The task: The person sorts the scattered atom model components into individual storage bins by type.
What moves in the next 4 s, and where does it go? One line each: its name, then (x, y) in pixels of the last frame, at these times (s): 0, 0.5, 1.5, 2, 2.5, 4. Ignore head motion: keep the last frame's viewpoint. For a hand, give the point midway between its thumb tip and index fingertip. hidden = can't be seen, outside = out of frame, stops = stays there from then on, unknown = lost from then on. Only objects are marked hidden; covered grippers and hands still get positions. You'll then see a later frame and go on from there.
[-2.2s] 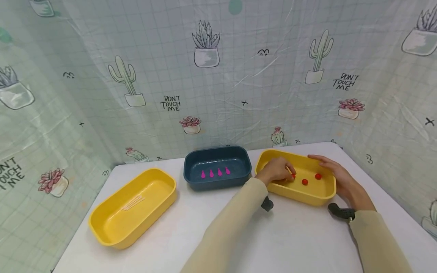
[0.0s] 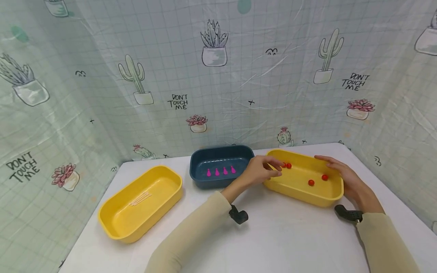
left hand: (281, 171) (260, 179) (220, 190) (212, 191) (210, 192) (163, 169)

